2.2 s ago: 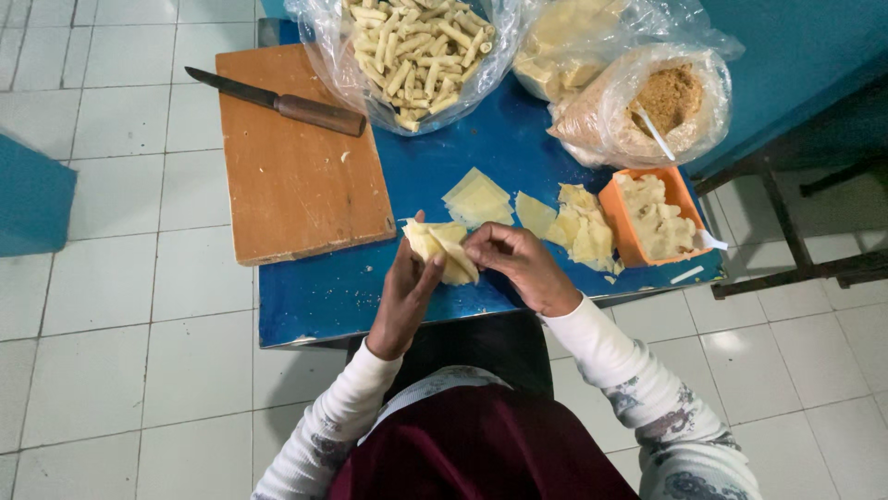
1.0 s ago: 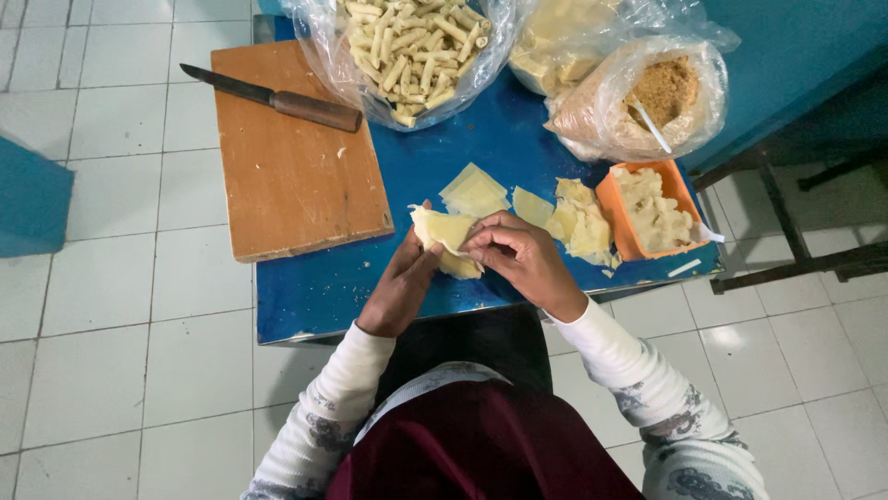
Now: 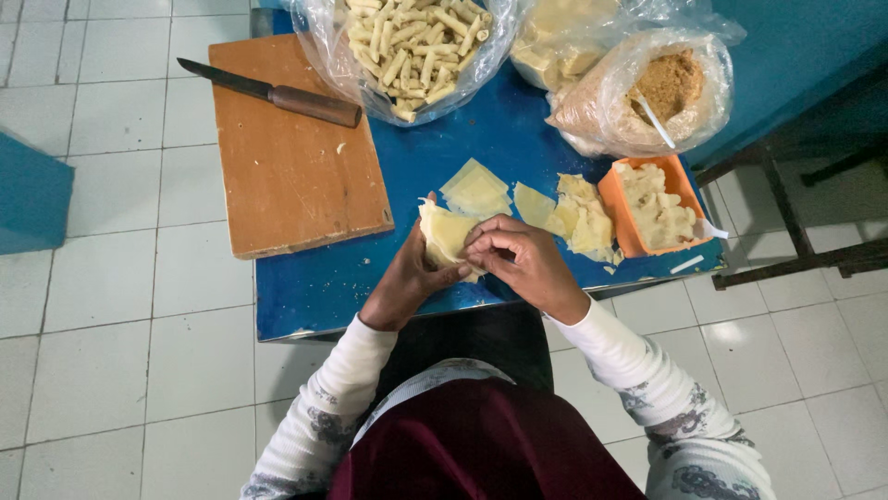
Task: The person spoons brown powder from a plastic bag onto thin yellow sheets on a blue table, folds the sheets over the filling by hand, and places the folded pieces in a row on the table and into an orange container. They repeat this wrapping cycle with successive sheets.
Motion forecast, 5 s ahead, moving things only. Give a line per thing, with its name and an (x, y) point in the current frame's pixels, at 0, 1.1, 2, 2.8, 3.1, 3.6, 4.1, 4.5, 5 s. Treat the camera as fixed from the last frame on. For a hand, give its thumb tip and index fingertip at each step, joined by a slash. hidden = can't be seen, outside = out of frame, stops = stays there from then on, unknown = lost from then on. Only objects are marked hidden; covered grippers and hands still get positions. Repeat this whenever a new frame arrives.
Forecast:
stack of yellow wrapper sheets: (447, 236) (446, 245) (428, 254) (421, 244) (430, 236) (438, 246) (418, 252) (407, 254) (409, 256)
thin yellow wrapper sheet: (452, 235) (459, 253) (492, 222) (480, 207) (478, 202) (478, 202) hidden hidden hidden
thin yellow wrapper sheet: hidden hidden hidden hidden hidden (462, 225) (482, 206) (478, 205) (500, 156)
left hand: (470, 269)/(435, 194) (455, 267)/(427, 195) (413, 264)/(415, 218) (405, 254)/(407, 213) (397, 236)/(412, 206) (414, 244)/(422, 214) (379, 249)/(396, 223) (369, 252)/(384, 222) (370, 254)/(388, 226)
right hand: (472, 259)/(469, 253) (484, 245)/(474, 249) (517, 212)/(509, 210) (482, 230)/(481, 220) (473, 241)/(476, 228) (480, 223)/(477, 222) (496, 186)/(499, 186) (476, 186)/(494, 185) (504, 166)/(507, 161)

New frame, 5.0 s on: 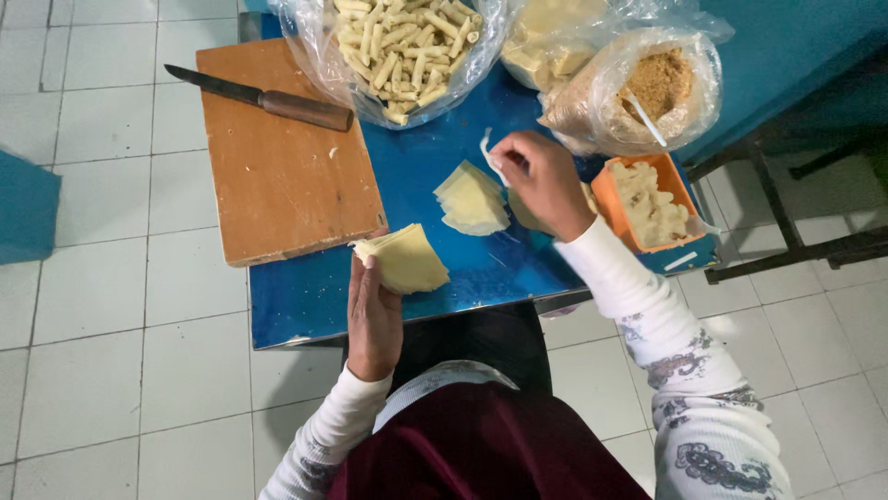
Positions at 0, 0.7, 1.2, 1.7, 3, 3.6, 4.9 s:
stack of yellow wrapper sheets: (404, 260) (413, 256) (435, 240) (443, 237) (413, 251) hidden (409, 248)
thin yellow wrapper sheet: (493, 157) (473, 218) (473, 212) (473, 212) (473, 212) hidden hidden
thin yellow wrapper sheet: hidden hidden (443, 234) (448, 232) (522, 197) (472, 227) hidden
left hand: (364, 258)/(383, 229) (372, 256)/(389, 226) (410, 238)/(422, 207) (461, 253)/(433, 198) (410, 256)/(398, 219) unknown
right hand: (497, 166)/(500, 162) (477, 246)/(476, 234) (452, 255)/(456, 245) (467, 246)/(464, 246) (524, 202)/(522, 197) (480, 254)/(464, 236) (487, 245)/(483, 233)

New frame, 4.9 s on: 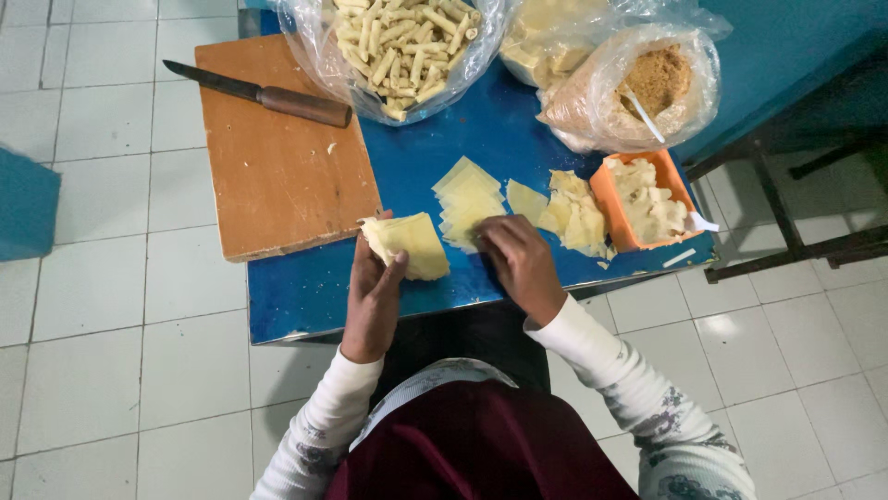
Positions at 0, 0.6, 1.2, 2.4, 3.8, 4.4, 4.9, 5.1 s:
stack of yellow wrapper sheets: (408, 244) (426, 239) (430, 244) (426, 244) (440, 255) (409, 251) (384, 249) (391, 249)
thin yellow wrapper sheet: hidden hidden (437, 237) hidden hidden (471, 246) hidden hidden
thin yellow wrapper sheet: hidden hidden hidden hidden (458, 244) (510, 228) (473, 261) (473, 262)
left hand: (403, 253)/(390, 213) (418, 261)/(411, 208) (439, 254)/(426, 215) (388, 241)/(408, 211) (431, 257)/(429, 222) (395, 255)/(389, 221) (368, 255)/(359, 222) (378, 255)/(370, 224)
right hand: (486, 242)/(481, 230) (453, 269)/(455, 243) (457, 262)/(461, 253) (469, 264)/(469, 244) (485, 235)/(475, 238) (533, 227)/(531, 224) (486, 280)/(475, 268) (478, 293)/(469, 275)

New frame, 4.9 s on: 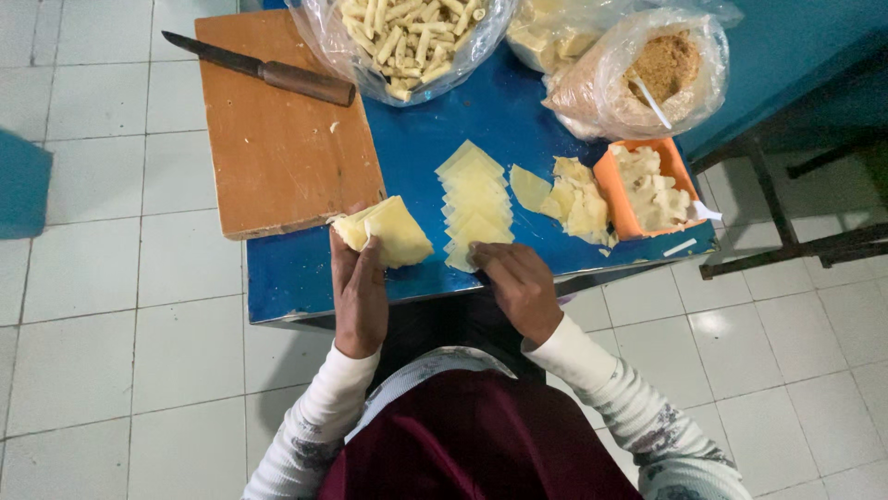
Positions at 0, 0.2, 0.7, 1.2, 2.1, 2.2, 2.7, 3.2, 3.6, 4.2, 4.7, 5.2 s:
stack of yellow wrapper sheets: (386, 232) (392, 232) (434, 237) (442, 244) (369, 190) (345, 173) (328, 171) stops
thin yellow wrapper sheet: hidden hidden hidden (453, 236) (490, 223) (489, 219) (468, 226) (454, 235) (451, 235) (482, 226) (523, 244) (480, 238)
thin yellow wrapper sheet: hidden hidden hidden hidden hidden hidden hidden hidden hidden (432, 237) (407, 254) (391, 241)
left hand: (369, 239)/(361, 205) (379, 238)/(371, 207) (406, 234)/(423, 208) (455, 250)/(435, 210) (371, 196)/(333, 152) (350, 174)/(294, 129) (453, 238)/(440, 226) (450, 244)/(443, 239) (457, 244)/(446, 241) (416, 241)/(411, 238) (399, 238)/(386, 250) (385, 243)/(379, 234)
right hand: (487, 267)/(476, 254) (478, 279)/(470, 261) (452, 266)/(451, 240) (474, 238)/(464, 240) (520, 217)/(502, 200) (520, 216)/(502, 196) (487, 226)/(483, 224) (470, 238)/(464, 235) (473, 244)/(465, 241) (510, 230)/(496, 212) (540, 233)/(532, 234) (495, 227)/(489, 223)

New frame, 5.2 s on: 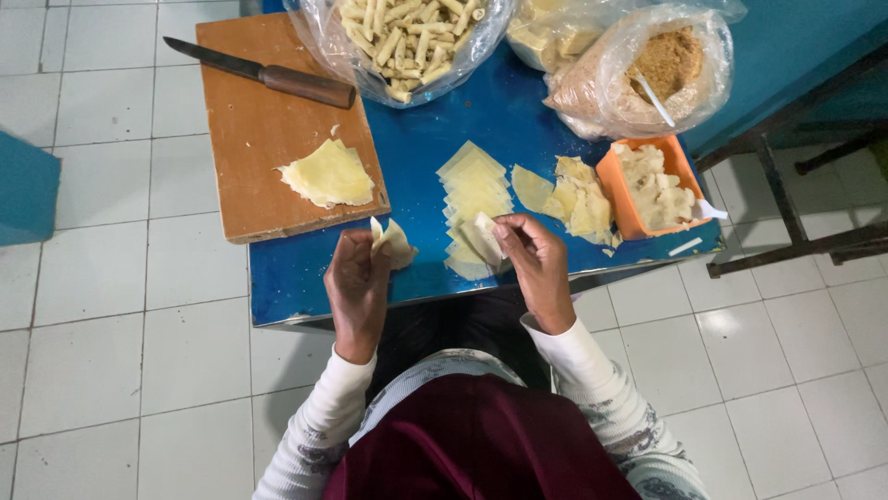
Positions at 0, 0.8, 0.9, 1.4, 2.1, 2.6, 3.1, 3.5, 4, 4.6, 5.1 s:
thin yellow wrapper sheet: (483, 239) (440, 272) (440, 270) (461, 279) (478, 269) (480, 266) (491, 267) stops
thin yellow wrapper sheet: (393, 243) (420, 254) stops
left hand: (387, 244)/(381, 236) (415, 267)/(422, 265) (418, 268)/(422, 270) (436, 290)/(422, 287) (470, 278)/(459, 266) (460, 282)/(464, 255) (475, 304)/(477, 269) (472, 304)/(475, 271) (472, 306)/(476, 274) (472, 308)/(476, 275) (475, 304)/(475, 267)
right hand: (498, 228)/(492, 224) (451, 248)/(449, 251) (458, 245)/(456, 250) (483, 249)/(485, 248) (500, 254)/(505, 251) (494, 249)/(498, 243) (672, 196)/(661, 187) (622, 226)/(649, 192) (610, 222)/(638, 207) (618, 217)/(635, 204) (523, 272)/(489, 249)

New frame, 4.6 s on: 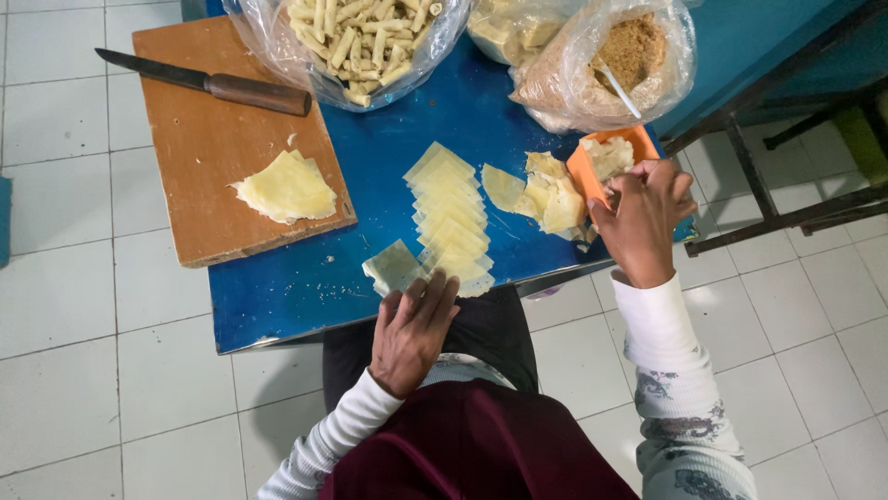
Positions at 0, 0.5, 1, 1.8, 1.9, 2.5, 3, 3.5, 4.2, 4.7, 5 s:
left hand: (453, 312)/(453, 278) (455, 307)/(452, 270) (455, 305)/(451, 269) (474, 321)/(449, 274) (469, 308)/(444, 255) (447, 273)/(434, 224) (453, 260)/(434, 234) (454, 259)/(432, 234) (444, 245)/(434, 203) stops
right hand: (593, 208)/(609, 193) (502, 271)/(465, 251) (503, 261)/(458, 244) (502, 234)/(451, 210) (487, 240)/(445, 215) (491, 241)/(447, 216) (524, 199)/(492, 172) (632, 206)/(614, 205) (489, 211)/(453, 193) (498, 200)/(444, 188) (498, 177)/(443, 160)

